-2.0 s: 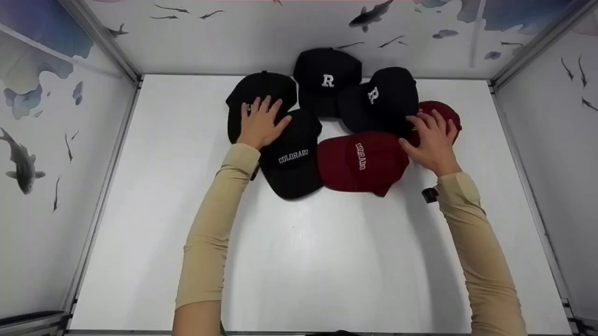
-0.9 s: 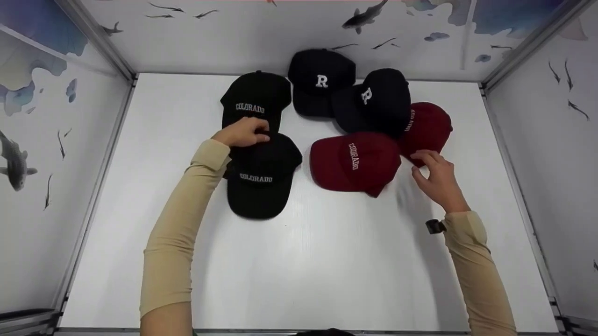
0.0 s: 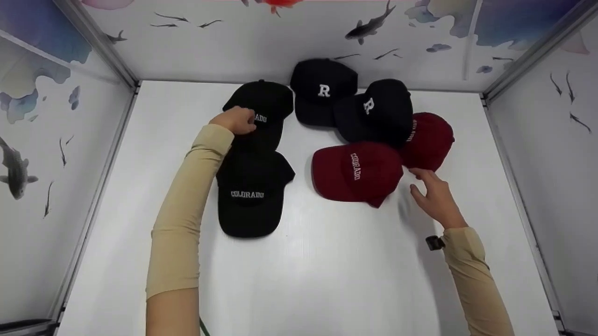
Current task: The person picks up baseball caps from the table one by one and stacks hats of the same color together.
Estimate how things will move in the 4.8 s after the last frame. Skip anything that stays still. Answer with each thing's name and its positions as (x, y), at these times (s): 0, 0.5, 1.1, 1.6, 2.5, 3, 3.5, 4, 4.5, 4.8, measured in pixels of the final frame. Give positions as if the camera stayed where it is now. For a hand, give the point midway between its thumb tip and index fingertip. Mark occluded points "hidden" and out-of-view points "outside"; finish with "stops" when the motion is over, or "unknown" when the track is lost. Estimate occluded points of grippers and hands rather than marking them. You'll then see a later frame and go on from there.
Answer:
black COLORADO cap: (260, 114) (260, 114) (270, 115) (268, 125) (260, 101) (253, 87) (267, 100) (271, 135) (266, 184) (259, 198)
left hand: (258, 128) (263, 102) (274, 99) (271, 102) (272, 75) (264, 58) (281, 73) (293, 109) (285, 154) (278, 176)
right hand: (414, 179) (412, 187) (406, 195) (407, 198) (407, 199) (400, 202) (401, 203) (398, 204) (399, 208) (404, 210)

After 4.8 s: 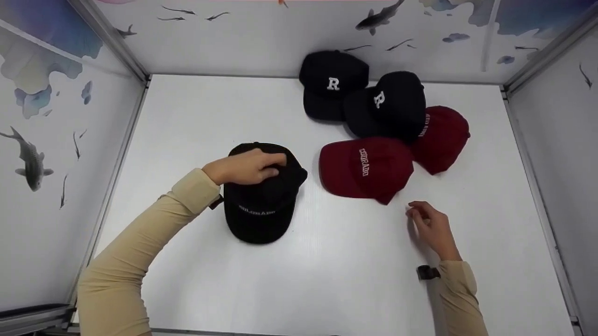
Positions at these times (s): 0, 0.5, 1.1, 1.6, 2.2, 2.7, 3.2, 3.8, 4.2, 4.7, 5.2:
black COLORADO cap: (262, 196) (258, 195) (254, 185) (250, 176) (248, 171) stops
red COLORADO cap: (366, 169) (366, 169) (366, 169) (366, 169) (366, 169) (366, 169) (366, 169) (365, 169) (366, 165) (356, 154) (337, 177)
left hand: (283, 172) (276, 163) (272, 152) (266, 142) (263, 136) (261, 137) (265, 140) (272, 148) (273, 151) (271, 151) (267, 154)
right hand: (413, 208) (415, 211) (417, 212) (415, 212) (412, 208) (416, 179) (414, 159) (404, 150) (400, 141) (379, 140) (342, 146)

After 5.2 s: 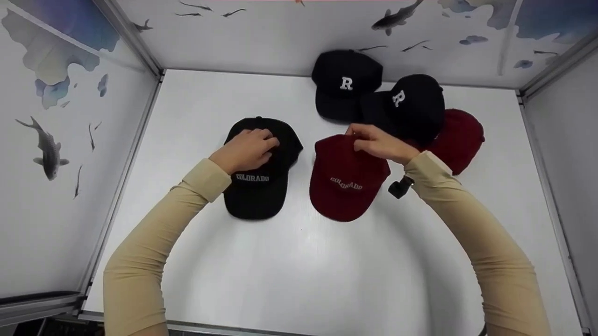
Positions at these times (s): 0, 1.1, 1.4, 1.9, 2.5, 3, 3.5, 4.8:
red COLORADO cap: (348, 177) (338, 168) stops
red COLORADO cap: (458, 138) (458, 138) (458, 138) (458, 138) (458, 138) (458, 138) (453, 142) (492, 124)
left hand: (279, 151) (280, 154) (281, 154) (287, 152) (306, 160) (310, 166) stops
right hand: (355, 146) (363, 124) (389, 123) (423, 126) (471, 136) (484, 139) (488, 125) (534, 92)

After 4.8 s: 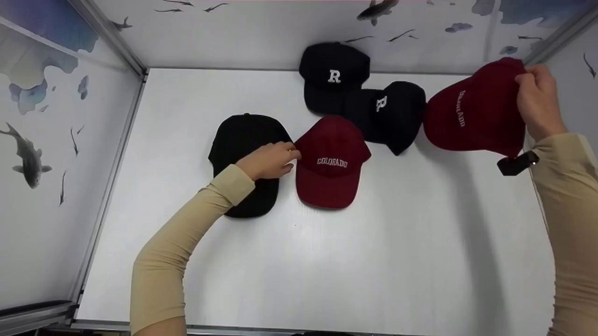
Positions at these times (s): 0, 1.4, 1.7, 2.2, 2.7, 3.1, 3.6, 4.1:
red COLORADO cap: (478, 110) (382, 175) (349, 180) (330, 174) (330, 169) stops
right hand: (519, 77) (398, 150) (364, 161) (336, 143) (332, 126) (349, 126) (391, 118) (419, 114)

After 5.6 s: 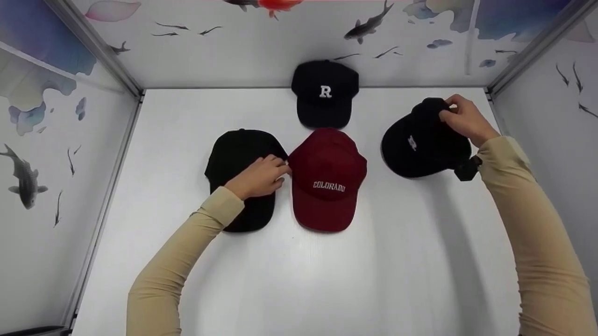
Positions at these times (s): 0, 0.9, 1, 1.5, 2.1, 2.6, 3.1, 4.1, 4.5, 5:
navy cap with white R: (425, 140) (406, 175) stops
navy cap with white R: (325, 92) (325, 92) (325, 92) (325, 92) (325, 92) (325, 92) (325, 92) (326, 92) (320, 104) (314, 109)
left hand: (291, 179) (293, 174) (296, 168) (311, 136) (315, 102) (323, 100) (336, 104) (330, 95) (323, 101) (319, 106)
right hand: (443, 114) (416, 136) (416, 135) (439, 143) (480, 194) (469, 218) (468, 219) stops

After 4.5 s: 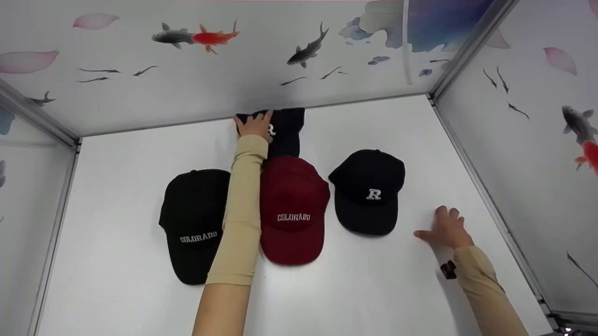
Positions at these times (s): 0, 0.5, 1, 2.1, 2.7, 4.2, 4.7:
navy cap with white R: (275, 131) (269, 136) (264, 137) (254, 140) (246, 124) (387, 215) (371, 202)
left hand: (277, 127) (273, 132) (269, 132) (255, 110) (262, 93) (403, 188) (395, 174)
right hand: (429, 225) (429, 222) (429, 223) (437, 230) (441, 230) (450, 244) (458, 253)

